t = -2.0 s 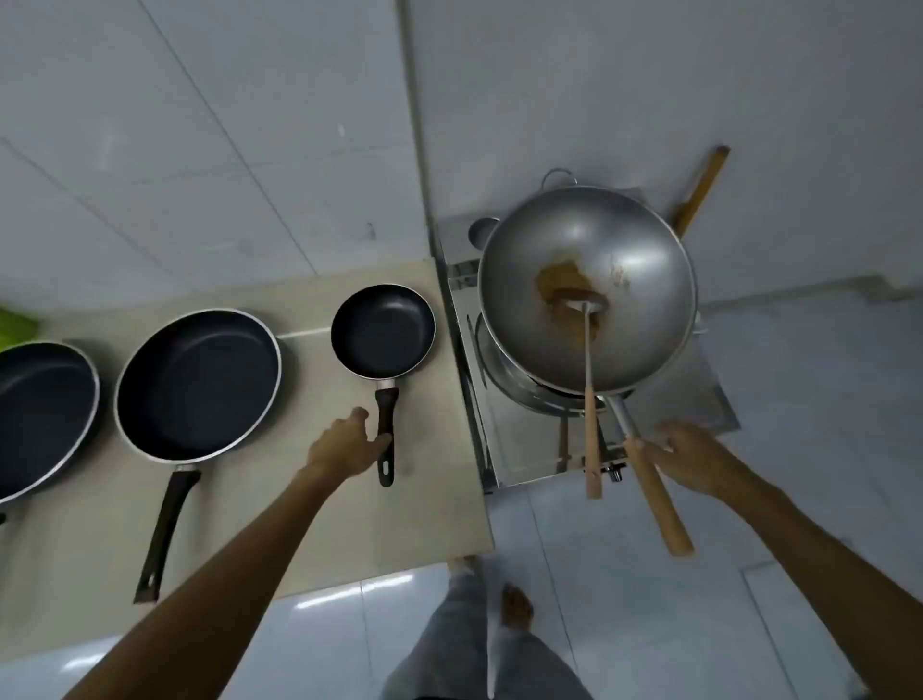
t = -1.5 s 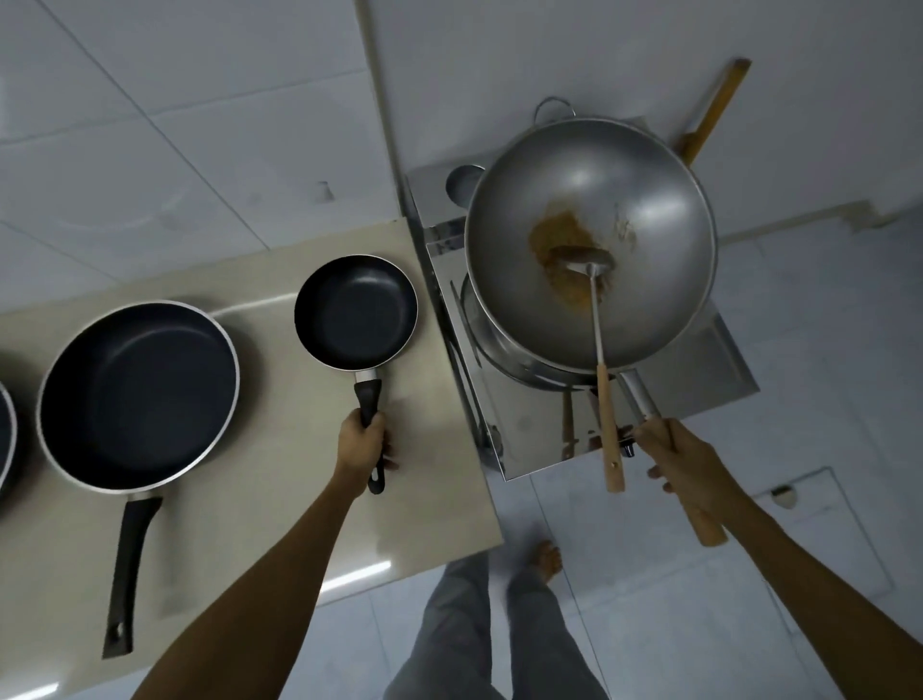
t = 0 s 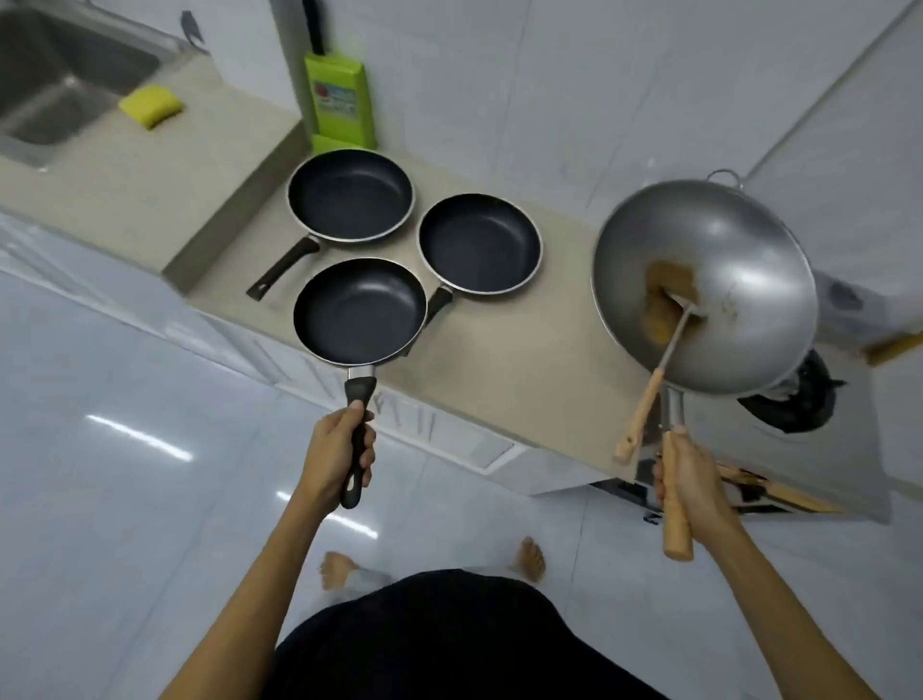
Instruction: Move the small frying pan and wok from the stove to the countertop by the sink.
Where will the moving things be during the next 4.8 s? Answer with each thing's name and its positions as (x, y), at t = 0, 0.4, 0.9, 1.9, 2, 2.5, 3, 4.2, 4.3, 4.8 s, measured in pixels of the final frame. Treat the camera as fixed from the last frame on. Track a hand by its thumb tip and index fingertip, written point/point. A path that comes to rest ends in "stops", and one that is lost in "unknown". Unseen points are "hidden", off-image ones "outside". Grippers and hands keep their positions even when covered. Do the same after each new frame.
small black frying pan: (361, 313) (123, 287) outside outside outside outside outside outside outside outside
steel wok with wooden-handled spatula: (704, 289) (495, 224) (268, 116) outside outside outside outside outside outside outside
left hand: (362, 403)/(375, 422) (136, 386)/(161, 407) outside/(3, 268) outside outside outside outside outside outside outside
right hand: (676, 426)/(657, 456) (471, 364)/(459, 395) (264, 224)/(266, 257) outside outside outside outside outside outside outside

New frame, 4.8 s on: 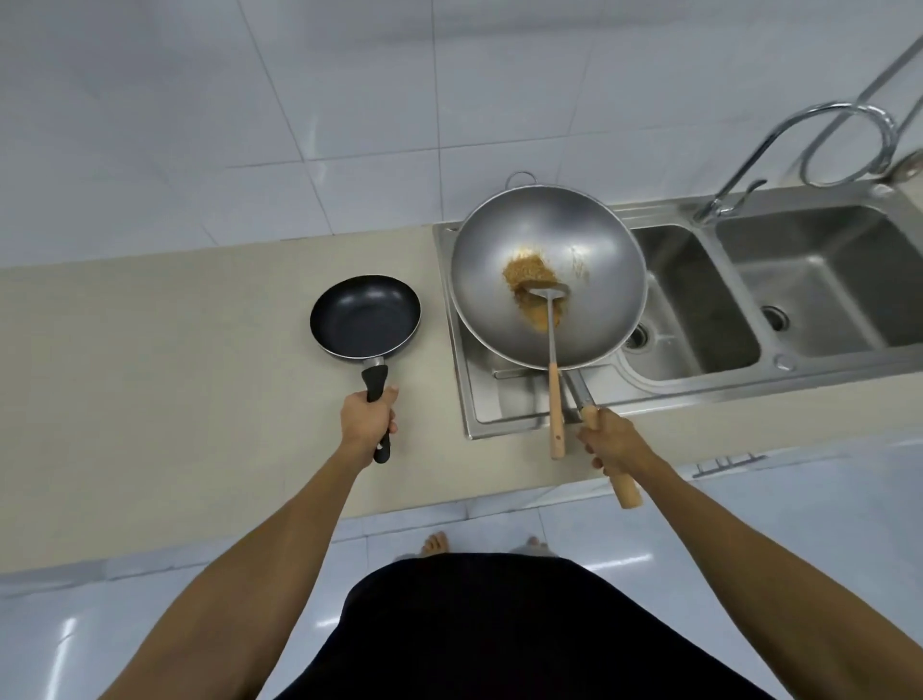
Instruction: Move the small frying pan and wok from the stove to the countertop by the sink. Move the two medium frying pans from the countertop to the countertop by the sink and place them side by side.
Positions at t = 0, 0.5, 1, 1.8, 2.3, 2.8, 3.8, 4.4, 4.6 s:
steel wok with wooden-handled spatula: (548, 279) (544, 272) (543, 270) (641, 275) stops
left hand: (393, 390)/(390, 410) (373, 395)/(369, 396) (400, 374)/(361, 359) outside outside outside outside outside outside
right hand: (581, 429)/(589, 430) (573, 425)/(587, 417) (561, 423)/(590, 412) outside outside outside outside outside outside

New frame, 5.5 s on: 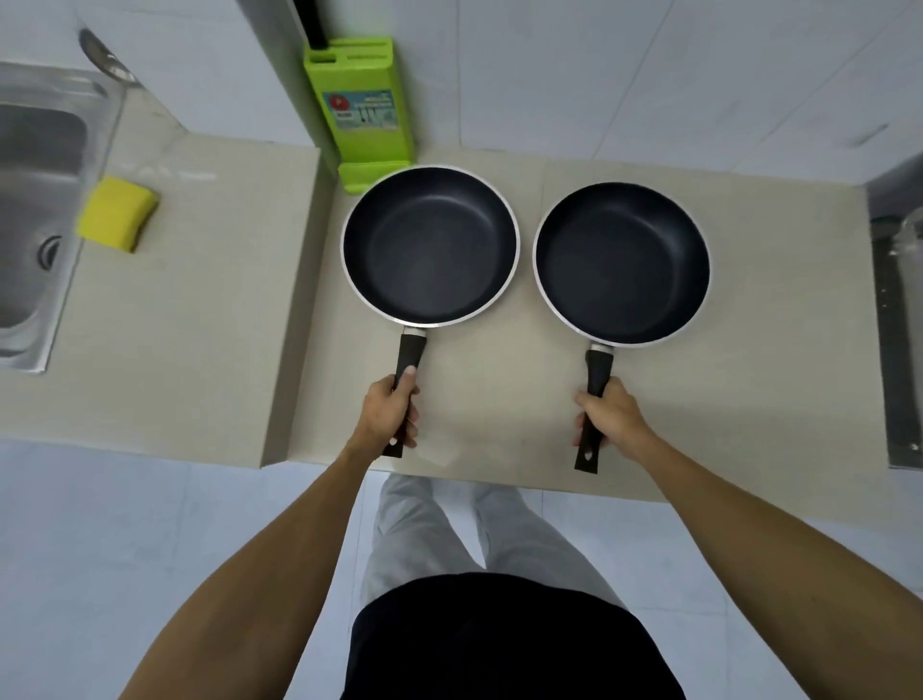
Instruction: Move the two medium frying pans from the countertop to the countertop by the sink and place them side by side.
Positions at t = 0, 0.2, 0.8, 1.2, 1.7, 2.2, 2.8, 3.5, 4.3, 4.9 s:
medium black frying pan with silver rim: (430, 247) (436, 248) (330, 211) outside outside outside outside outside outside outside
medium black frying pan with silver rim: (622, 266) (630, 259) (609, 169) (331, 203) outside outside outside outside outside outside
left hand: (414, 371)/(414, 398) (426, 363)/(433, 398) (349, 375)/(368, 411) (99, 484)/(153, 509) outside outside outside outside outside outside
right hand: (578, 396)/(588, 396) (601, 369)/(600, 387) (614, 333)/(623, 352) (419, 373)/(434, 381) (0, 482)/(36, 483) outside outside outside outside outside

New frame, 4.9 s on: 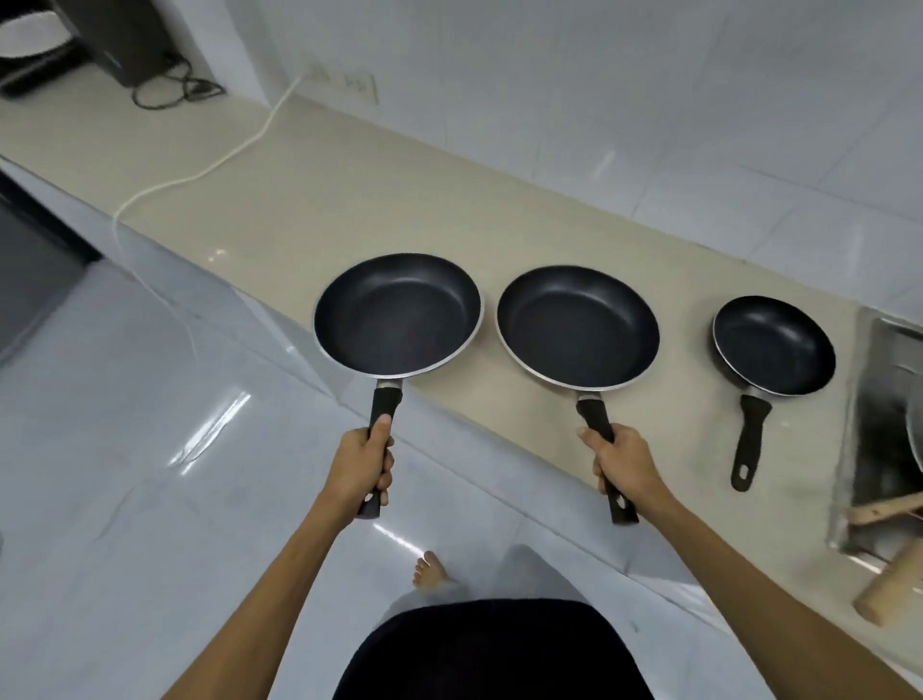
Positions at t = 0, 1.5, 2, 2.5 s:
medium black frying pan with silver rim: (398, 316) (487, 232) (487, 221) (467, 215)
medium black frying pan with silver rim: (577, 329) (633, 267) (631, 263) (614, 258)
left hand: (384, 417)/(392, 449) (451, 306)/(445, 330) (458, 304)/(452, 324) (442, 345)/(436, 329)
right hand: (583, 431)/(590, 449) (608, 353)/(614, 375) (601, 365)/(616, 374) (586, 394)/(606, 398)

